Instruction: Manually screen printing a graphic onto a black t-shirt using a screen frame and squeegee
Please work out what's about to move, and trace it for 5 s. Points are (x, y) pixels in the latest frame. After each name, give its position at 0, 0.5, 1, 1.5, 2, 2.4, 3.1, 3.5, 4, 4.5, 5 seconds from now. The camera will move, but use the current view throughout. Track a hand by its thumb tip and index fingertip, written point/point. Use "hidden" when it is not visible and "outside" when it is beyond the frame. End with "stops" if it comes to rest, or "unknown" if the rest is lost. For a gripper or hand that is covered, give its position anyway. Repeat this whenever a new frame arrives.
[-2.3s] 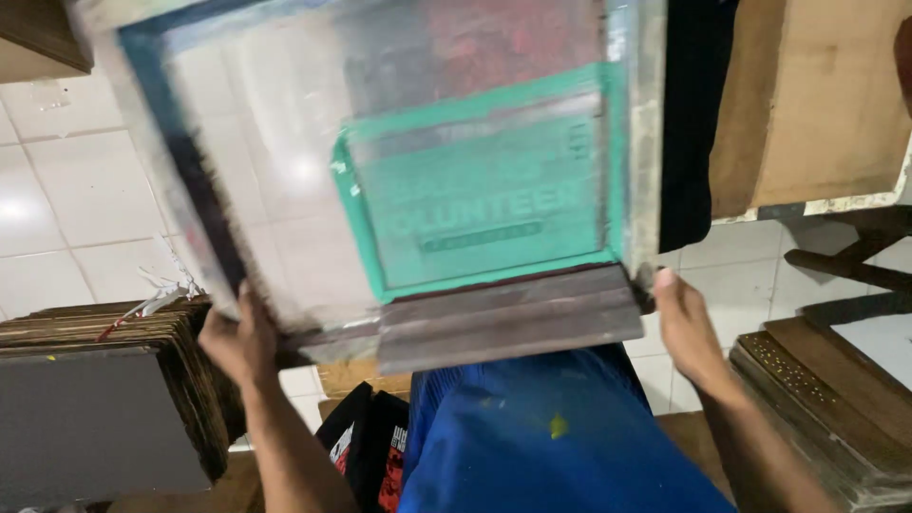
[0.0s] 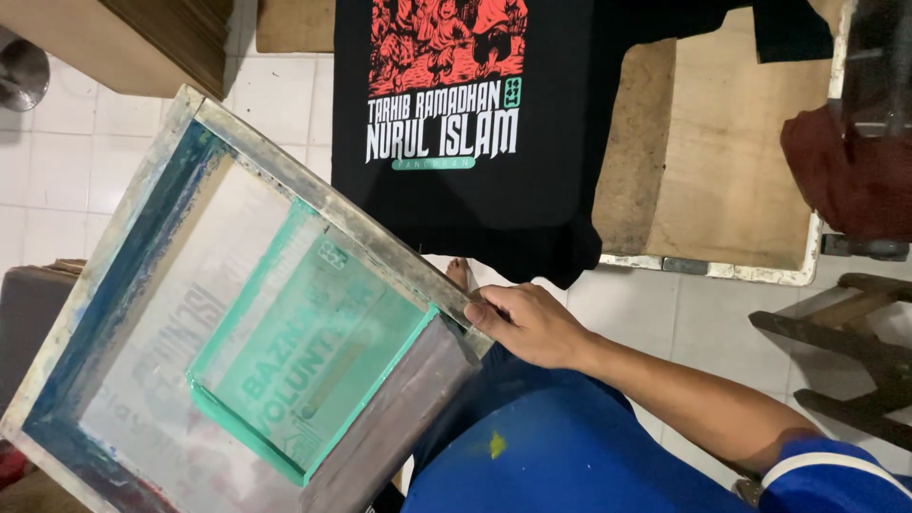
screen printing frame with green ink: (245, 325) (203, 258) (278, 187) (449, 118) (461, 117) (459, 119) (460, 109) (460, 112) (456, 108) stops
dark wooden squeegee: (392, 425) (318, 364) (359, 297) (492, 249) (499, 247) (499, 250) (495, 238) (492, 238) (486, 234) (483, 228) (492, 236)
right hand: (469, 307)/(496, 328) (398, 272)/(433, 294) (442, 223)/(451, 238) (671, 264)/(672, 249) (650, 259)/(667, 236) (656, 266)/(672, 242) (621, 238)/(637, 206) (615, 234)/(631, 203) (617, 240)/(633, 208) (633, 133)/(645, 129) (651, 117)/(639, 133)

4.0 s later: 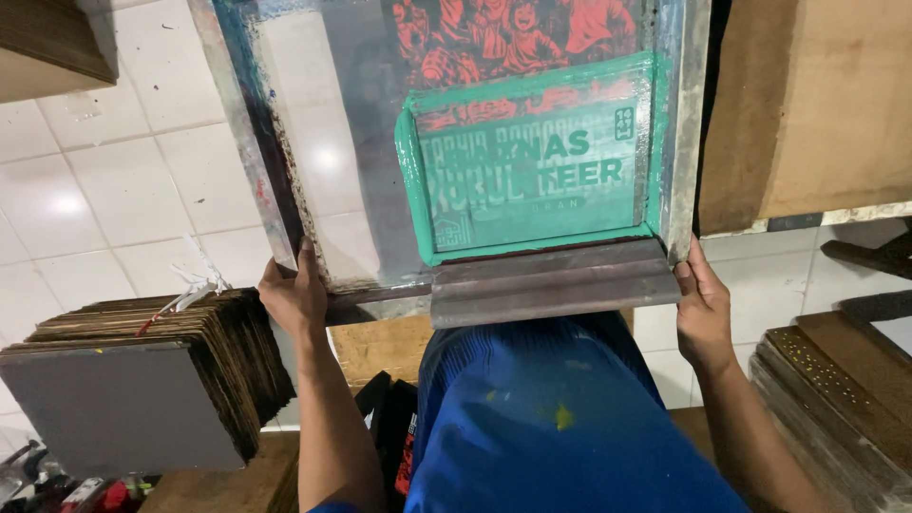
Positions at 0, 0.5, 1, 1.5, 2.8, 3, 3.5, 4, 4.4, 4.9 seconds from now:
screen printing frame with green ink: (463, 135) (462, 137) (453, 138) (443, 137) (451, 135) (470, 136) (467, 135) (464, 134) (459, 135) (451, 134)
left hand: (306, 238)/(310, 268) (297, 243)/(304, 271) (296, 305)/(266, 324) (401, 313)/(397, 308) (382, 302)/(393, 325) (387, 305)/(392, 324) stops
right hand: (683, 263)/(689, 228) (715, 174)/(706, 157) (709, 144)/(688, 155) (707, 147)/(695, 181) (703, 157)/(687, 174) (709, 148)/(705, 187) (710, 146)/(712, 189) (711, 144)/(711, 187) (706, 151)/(691, 179) (706, 153)/(690, 180)

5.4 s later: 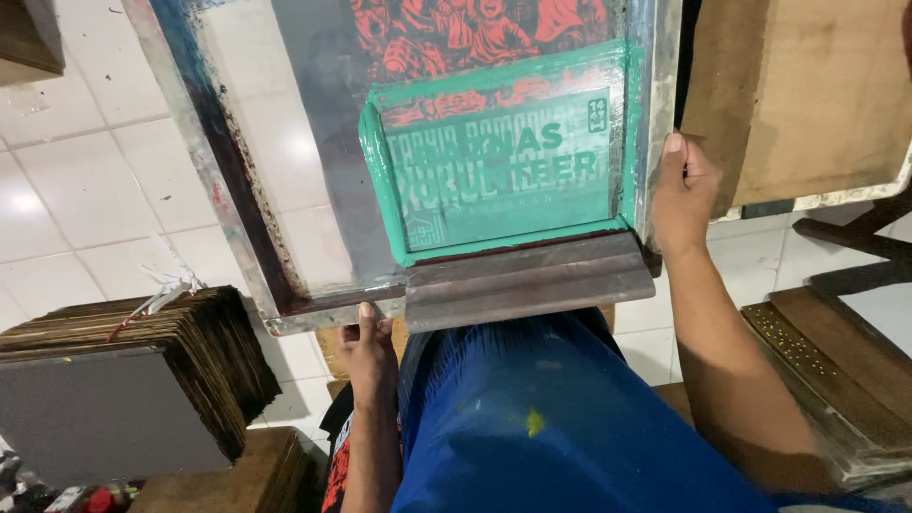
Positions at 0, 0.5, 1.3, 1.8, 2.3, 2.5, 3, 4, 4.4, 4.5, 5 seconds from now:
screen printing frame with green ink: (418, 128) (426, 133) (402, 129) (402, 135) (419, 132) (424, 123) (436, 121) (419, 123) (418, 133) (432, 126) (435, 120)
dark wooden squeegee: (527, 282) (528, 282) (526, 282) (525, 288) (522, 260) (525, 260) (531, 258) (511, 81) (519, 250) (526, 253) (517, 156)
left hand: (363, 305)/(365, 326) (363, 306)/(363, 327) (376, 302)/(357, 344) (378, 306)/(371, 300) (385, 302)/(377, 307) (387, 299)/(376, 301) (390, 300)/(375, 298) (386, 303)/(371, 301) (390, 297)/(369, 302) (392, 297)/(373, 299) (386, 301)/(370, 298)
right hand: (675, 145)/(658, 167) (676, 146)/(660, 171) (672, 142)/(662, 176) (615, 197)/(627, 165) (513, 269)/(509, 258) (518, 265)/(518, 250) (529, 263)/(522, 248) (517, 105)/(502, 84) (513, 244)/(511, 246) (524, 256)/(518, 251) (520, 167)/(499, 151)

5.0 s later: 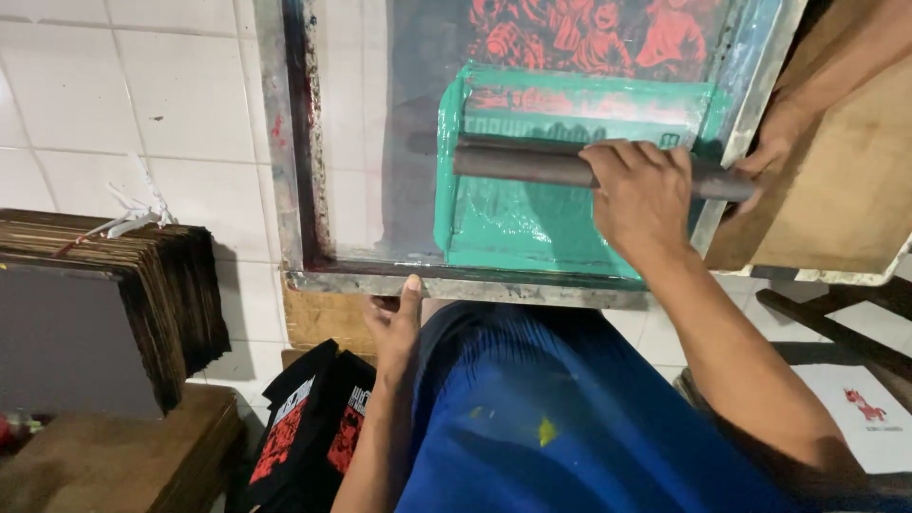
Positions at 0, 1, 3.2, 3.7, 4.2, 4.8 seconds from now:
screen printing frame with green ink: (513, 114) (507, 127) (321, 379) (415, 152) (513, 116) (515, 112)
dark wooden squeegee: (603, 170) (566, 299) (487, 462) (526, 310) (574, 275) (574, 275)
left hand: (416, 280)/(398, 273) (319, 231)/(262, 222) unknown
right hand: (598, 181)/(585, 160) (707, 283)/(695, 279) (580, 334)/(587, 330) (671, 273)/(646, 259) (700, 276)/(691, 256) (689, 277)/(696, 251)

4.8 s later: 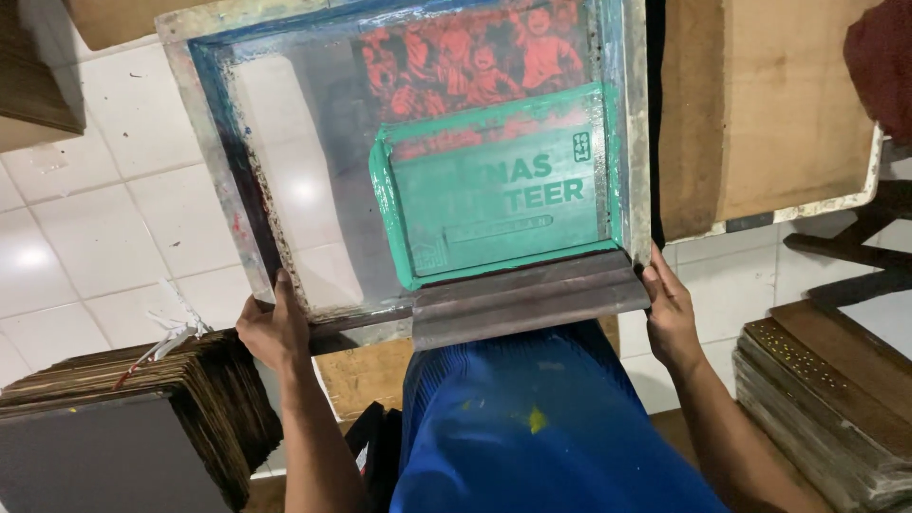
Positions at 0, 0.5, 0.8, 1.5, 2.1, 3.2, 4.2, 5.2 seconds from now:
left hand: (278, 274)/(285, 314) (283, 272)/(286, 307) (283, 271)/(285, 301) (287, 274)/(284, 304) (265, 280)/(279, 305) (369, 308)/(381, 332) (365, 327)/(376, 340) (364, 331)/(373, 347)
right hand: (653, 270)/(654, 241) (645, 269)/(649, 236) (643, 269)/(646, 237) (642, 269)/(642, 237) (646, 159)/(636, 185) stops

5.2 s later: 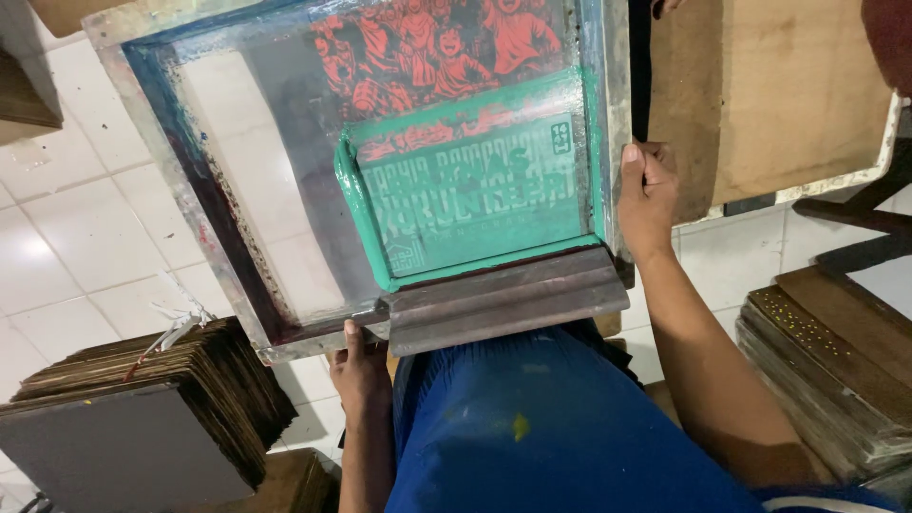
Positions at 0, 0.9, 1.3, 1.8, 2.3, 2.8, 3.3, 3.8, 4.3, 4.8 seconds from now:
screen printing frame with green ink: (382, 164) (388, 167) (391, 165) (405, 159) (395, 161) (400, 158) (401, 142) (402, 160) stops
dark wooden squeegee: (507, 301) (509, 300) (509, 301) (513, 299) (512, 297) (500, 287) (502, 284) (472, 85) (474, 126) (495, 269)
left hand: (349, 332)/(360, 346) (351, 324)/(357, 343) (370, 324)/(360, 332) (364, 323)/(348, 347) (361, 323)/(355, 337) (370, 316)/(352, 325) (372, 314)/(353, 317) (361, 325)/(350, 320) (375, 317)/(353, 320) (374, 314)/(350, 316)
right hand: (634, 145)/(622, 179) (636, 153)/(626, 183) (638, 148)/(626, 173) (640, 144)/(640, 183) (629, 155)/(650, 145) (497, 295)/(485, 283) (486, 286)/(501, 282) (466, 105)/(448, 56) (480, 139)/(462, 128) (493, 266)/(483, 262)

